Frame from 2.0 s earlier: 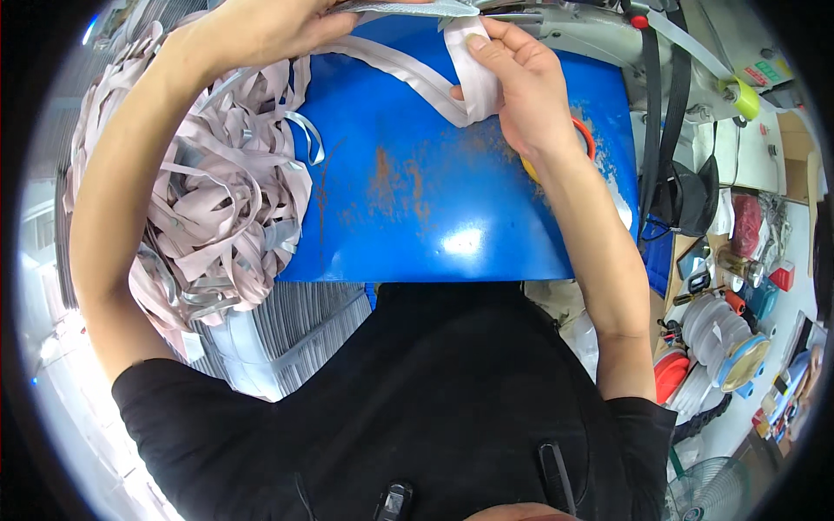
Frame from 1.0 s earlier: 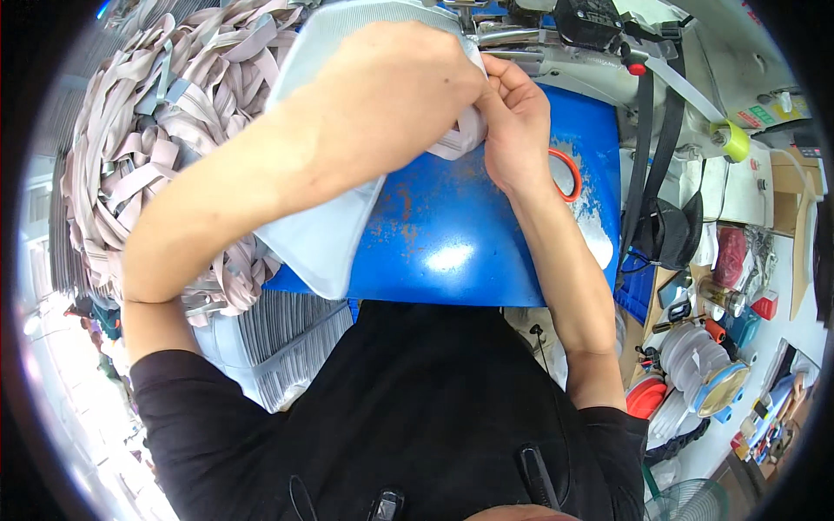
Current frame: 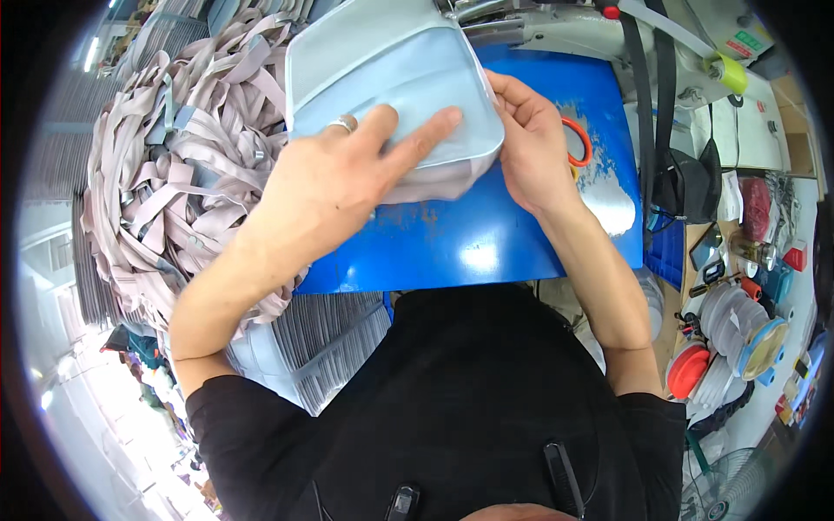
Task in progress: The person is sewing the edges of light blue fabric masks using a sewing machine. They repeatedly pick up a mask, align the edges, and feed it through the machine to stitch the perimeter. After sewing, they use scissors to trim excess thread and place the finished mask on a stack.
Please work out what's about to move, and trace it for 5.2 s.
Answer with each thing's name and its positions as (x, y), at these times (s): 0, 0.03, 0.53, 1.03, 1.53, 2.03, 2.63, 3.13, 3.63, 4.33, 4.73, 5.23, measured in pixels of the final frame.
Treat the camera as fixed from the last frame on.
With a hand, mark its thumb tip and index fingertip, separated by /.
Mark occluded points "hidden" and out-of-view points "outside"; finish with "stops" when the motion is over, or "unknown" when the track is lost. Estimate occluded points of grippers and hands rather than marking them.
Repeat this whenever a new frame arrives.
light blue and pink fabric panel with mesh pocket: (384, 85) (383, 78) (408, 25) (358, 100) (396, 86) (407, 77) (381, 88) (360, 34) (396, 22) (331, 138) (362, 146) (420, 153)
pink zipper strip: (437, 185) (437, 176) (425, 123) (463, 151) (484, 132) (451, 137) (485, 151) (461, 86) (437, 76) (443, 57) (451, 57) hidden
left hand: (373, 163)/(460, 120) (369, 154)/(458, 110) (357, 55)/(418, 24) (416, 72)/(412, 60) (442, 165)/(461, 88) (397, 129)/(420, 85) (455, 159)/(487, 126) (444, 77)/(470, 53) (386, 71)/(428, 26) (392, 57)/(393, 44) (409, 51)/(435, 25) (459, 62)/(456, 48)
right hand: (482, 96)/(465, 75) (481, 93)/(464, 71) (457, 53)/(447, 38) (462, 49)/(453, 39) (485, 138)/(475, 98) (456, 119)/(466, 101) (485, 133)/(477, 111) (464, 56)/(458, 42) (448, 37)/(460, 31) (455, 46)/(451, 43) stops

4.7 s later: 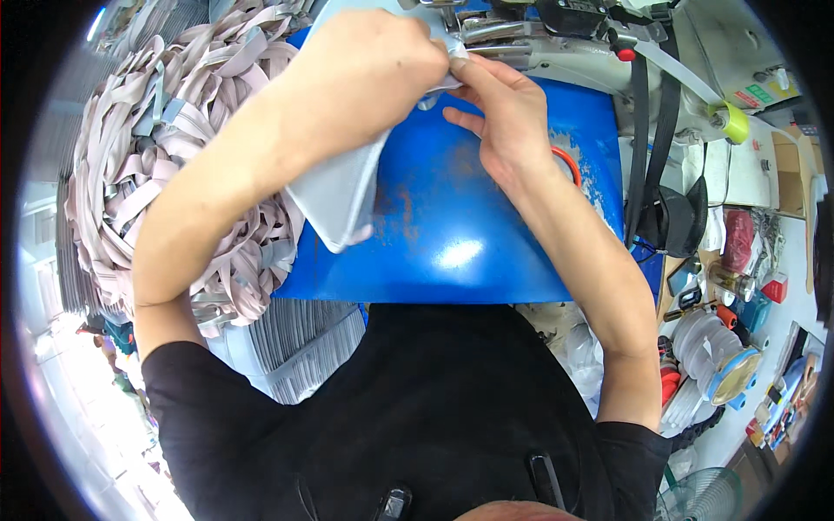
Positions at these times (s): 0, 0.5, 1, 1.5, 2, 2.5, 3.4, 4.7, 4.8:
light blue and pink fabric panel with mesh pocket: (349, 163) (405, 175) (398, 143) (406, 149) (417, 159) (415, 128) (386, 124) (391, 54) (393, 63)
left hand: (408, 68)/(438, 43) (458, 84)/(456, 69) (334, 129)/(318, 103) (365, 123)/(363, 80) (432, 93)/(455, 65) (342, 96)/(332, 63) (300, 128)/(293, 91) (313, 73)/(322, 59) (319, 85)/(317, 70)
right hand: (458, 63)/(453, 61) (462, 62)/(452, 62) (447, 97)/(438, 73) (455, 93)/(446, 55) (459, 89)/(450, 63) (467, 65)/(450, 57) (466, 73)/(459, 61) unknown

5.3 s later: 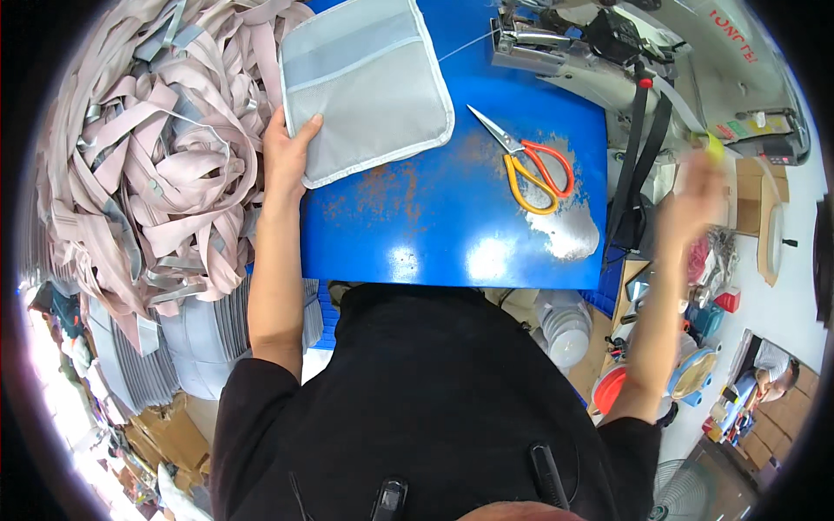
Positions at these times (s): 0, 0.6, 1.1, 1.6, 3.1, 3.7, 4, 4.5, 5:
light blue and pink fabric panel with mesh pocket: (365, 89) (368, 94) (411, 241) (420, 215) (427, 190) (427, 190) (427, 190) (390, 133) (404, 144)
scissors with red and yellow handles: (524, 159) (493, 122) (542, 173) (564, 183) (554, 163) (563, 169) (568, 173) (579, 181) (579, 181)
plain light blue fabric panel: hidden hidden hidden hidden (105, 330) (290, 371) (425, 333) (398, 239) (390, 245)
left hand: (322, 118)/(312, 101) (317, 117)/(317, 102) (383, 295)/(395, 251) (419, 205)/(407, 161) (125, 353)/(112, 354) (296, 400)/(302, 395) (376, 298)/(374, 247) (332, 155)/(321, 155) (315, 178)/(317, 167)
right hand: (685, 169)/(695, 152) (480, 144)/(499, 108) (560, 195)/(563, 163) (457, 138)/(467, 119) (559, 135)/(562, 120) (519, 93)/(441, 136) (462, 238)/(444, 220) (423, 164)/(439, 157) (445, 188)/(450, 176)

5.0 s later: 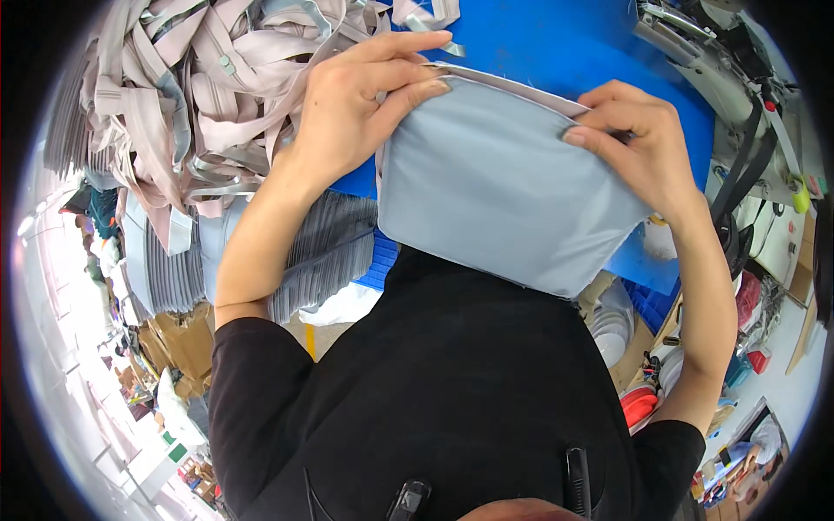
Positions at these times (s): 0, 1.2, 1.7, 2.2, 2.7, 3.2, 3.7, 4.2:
light blue and pink fabric panel with mesh pocket: (515, 89) (546, 96) (608, 215) (612, 211) (603, 184) (600, 109) (578, 84) (605, 28)
plain light blue fabric panel: (502, 182) (542, 179) (561, 75) (556, 59) (562, 42) (555, 27) outside outside
left hand: (432, 85)/(436, 74) (491, 62)/(479, 62) outside outside outside outside (627, 68)/(646, 45) (641, 68)/(657, 73)
right hand: (574, 138)/(579, 128) (618, 158)/(639, 165) (646, 89)/(630, 92) (652, 55)/(631, 57) (660, 38)/(637, 39) (657, 34)/(633, 34) (658, 47)/(648, 42) (643, 71)/(628, 64)

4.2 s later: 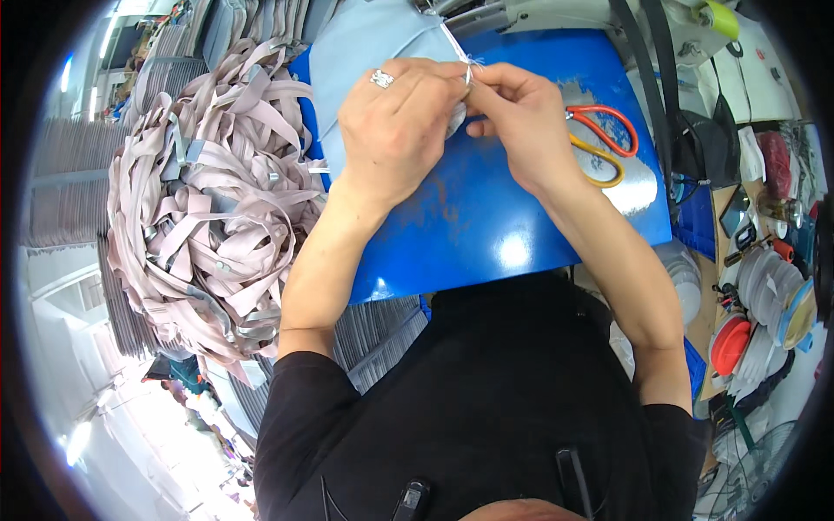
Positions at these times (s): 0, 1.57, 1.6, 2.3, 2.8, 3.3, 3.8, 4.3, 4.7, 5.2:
light blue and pink fabric panel with mesh pocket: (453, 46) (393, 84) (395, 84) (375, 118) (387, 125) (453, 157) (457, 101) (458, 57) (440, 75) (402, 64)
plain light blue fabric panel: (371, 59) (334, 46) (330, 48) (379, 26) (389, 28) (327, 73) (361, 74) (371, 67) (340, 48) (356, 70)
left hand: (449, 91)/(456, 87) (396, 128)/(390, 119) (393, 130)/(389, 121) (331, 71)/(368, 25) (331, 65)/(381, 35) (409, 88)/(424, 43) (445, 99)/(437, 71) (455, 107)/(459, 95) (427, 49)/(438, 39) (408, 116)/(432, 79)
right hand: (463, 84)/(456, 84) (443, 31)/(438, 43) (442, 29)/(437, 42) (436, 60)/(430, 47) (437, 51)/(429, 40) (450, 71)/(445, 54) (469, 106)/(461, 72) (464, 83)/(450, 77) (440, 35)/(434, 35) (426, 47)/(435, 45)

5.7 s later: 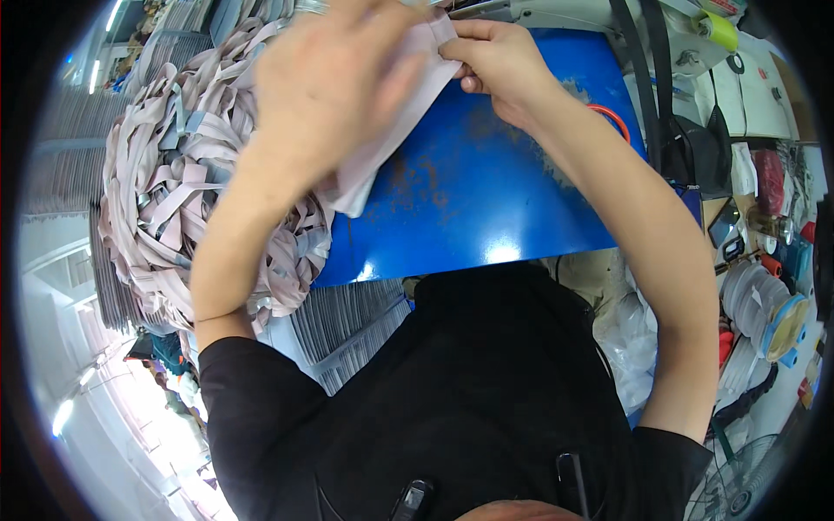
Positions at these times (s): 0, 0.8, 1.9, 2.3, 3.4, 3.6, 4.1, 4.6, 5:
light blue and pink fabric panel with mesh pocket: (397, 111) (382, 131) (502, 149) (468, 151) (433, 57) (392, 75) (368, 92) (401, 67) (424, 171)
plain light blue fabric panel: (368, 37) (388, 8) (396, 103) (381, 65) (377, 9) (377, 21) (389, 22) (320, 25) (304, 78)
left hand: (405, 59)/(430, 10) (367, 49)/(395, 20) (463, 101)/(458, 42) (459, 74)/(445, 30) (416, 42)/(434, 6) (348, 79)/(382, 26) (340, 59)/(383, 38) (365, 50)/(363, 37) (425, 66)/(422, 40)
right hand: (439, 48)/(433, 37) (438, 33)/(432, 29) (470, 82)/(454, 64) (449, 53)/(437, 34) (437, 22)/(437, 25) (429, 27)/(431, 22) (444, 47)/(442, 36) (434, 34)/(438, 29) (443, 30)/(440, 24)

